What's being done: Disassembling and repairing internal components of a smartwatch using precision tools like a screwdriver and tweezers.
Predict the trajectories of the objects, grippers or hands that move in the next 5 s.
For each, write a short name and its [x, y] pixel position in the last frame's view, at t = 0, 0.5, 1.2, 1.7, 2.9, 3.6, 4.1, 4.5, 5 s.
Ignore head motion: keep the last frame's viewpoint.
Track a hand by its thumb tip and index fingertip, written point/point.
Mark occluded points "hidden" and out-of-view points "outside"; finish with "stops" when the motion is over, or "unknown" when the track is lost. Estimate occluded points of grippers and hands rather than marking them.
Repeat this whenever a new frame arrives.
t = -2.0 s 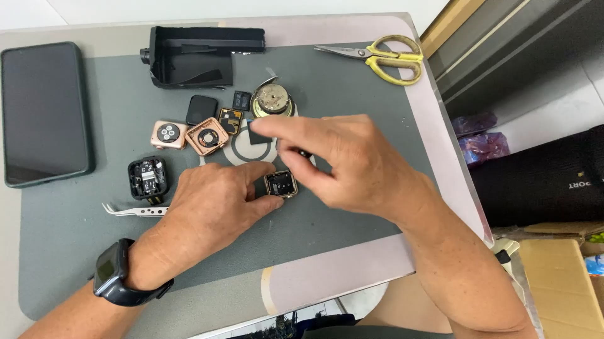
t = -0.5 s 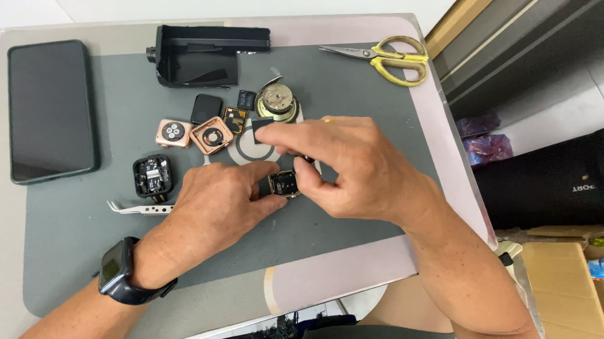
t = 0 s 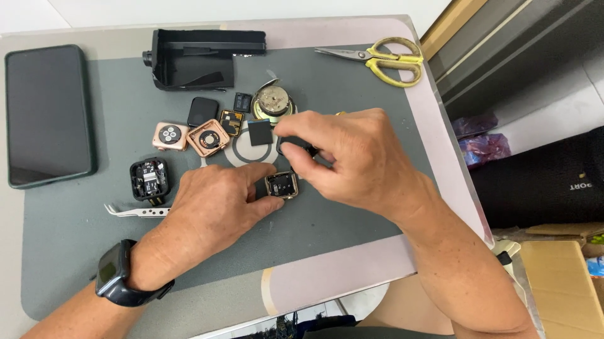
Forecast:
right hand: [291, 137]/[283, 137] [275, 176]/[275, 114] [301, 156]/[253, 141] [282, 149]/[264, 128] [283, 158]/[255, 137] [284, 150]/[258, 139] [287, 147]/[254, 134] [294, 156]/[250, 141] [281, 151]/[262, 135]

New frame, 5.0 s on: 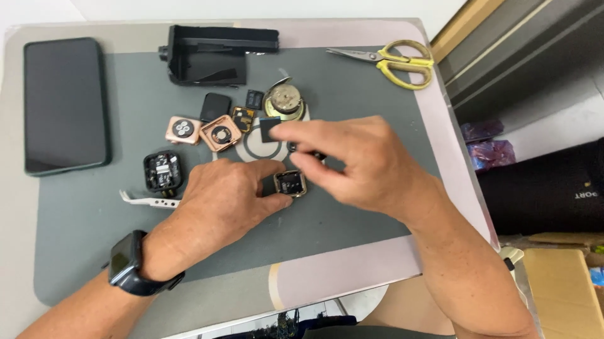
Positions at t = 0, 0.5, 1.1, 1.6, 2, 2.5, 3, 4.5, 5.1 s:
right hand: [295, 151]/[279, 135] [305, 159]/[272, 132] [300, 145]/[275, 127] [296, 154]/[281, 135] [305, 146]/[282, 127] [298, 152]/[272, 137] [303, 146]/[277, 132] [303, 164]/[283, 114] [315, 155]/[275, 134]

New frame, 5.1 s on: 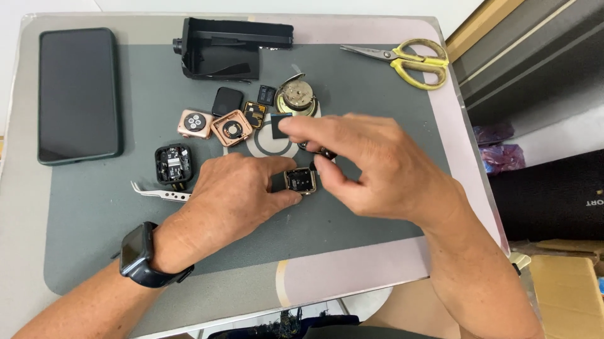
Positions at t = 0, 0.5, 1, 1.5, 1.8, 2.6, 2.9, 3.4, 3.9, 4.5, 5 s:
right hand: [326, 152]/[288, 129] [308, 152]/[288, 130] [316, 141]/[290, 120] [310, 149]/[291, 126] [311, 151]/[289, 125] [291, 159]/[286, 128] [309, 147]/[286, 127] [318, 141]/[292, 126] [321, 154]/[282, 132] [319, 152]/[284, 126] [318, 135]/[299, 121]

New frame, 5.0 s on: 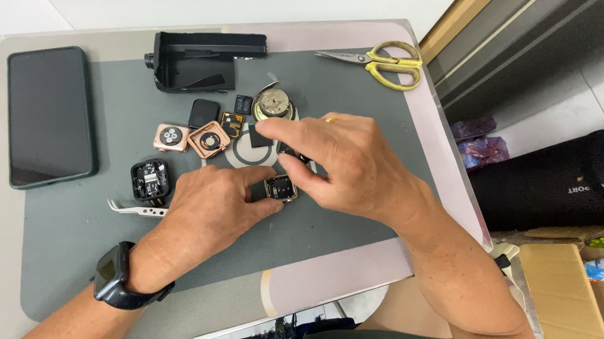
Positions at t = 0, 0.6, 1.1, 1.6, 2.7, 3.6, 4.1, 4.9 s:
right hand: [290, 144]/[268, 132] [292, 154]/[256, 137] [288, 159]/[253, 141] [286, 152]/[269, 135] [286, 150]/[272, 132] [287, 159]/[254, 145] [290, 148]/[269, 134] [289, 150]/[258, 140]

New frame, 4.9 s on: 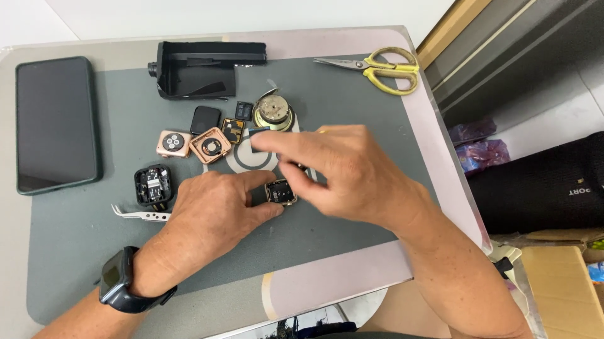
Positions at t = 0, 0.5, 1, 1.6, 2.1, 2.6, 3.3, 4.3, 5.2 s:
left hand: [278, 210]/[281, 179] [277, 207]/[275, 189] [278, 208]/[272, 195] [279, 210]/[277, 184] [278, 209]/[274, 188] [280, 206]/[273, 178] [279, 208]/[275, 188] [280, 207]/[273, 179] [278, 207]/[273, 183]
right hand: [287, 154]/[257, 145] [294, 165]/[251, 152] [291, 167]/[252, 154] [290, 151]/[266, 142] [290, 160]/[254, 144] [289, 153]/[272, 139] [285, 166]/[252, 151] [299, 167]/[257, 140] [287, 171]/[256, 138]

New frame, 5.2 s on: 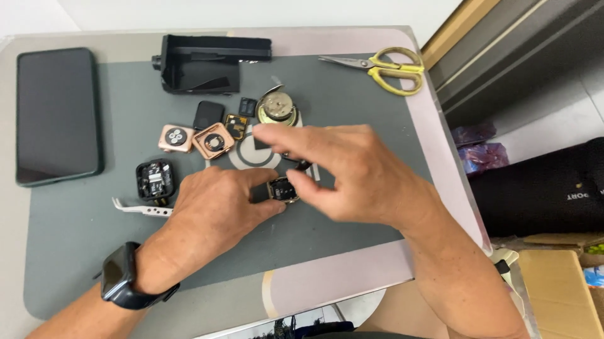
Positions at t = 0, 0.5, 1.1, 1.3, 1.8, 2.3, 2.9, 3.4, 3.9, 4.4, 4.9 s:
right hand: [291, 168]/[261, 134] [283, 210]/[284, 99] [292, 152]/[269, 127] [285, 152]/[274, 131] [297, 158]/[263, 129] [296, 149]/[275, 127] [308, 158]/[273, 143] [299, 153]/[279, 139] [291, 147]/[282, 141] [298, 164]/[260, 145] [291, 156]/[265, 138]

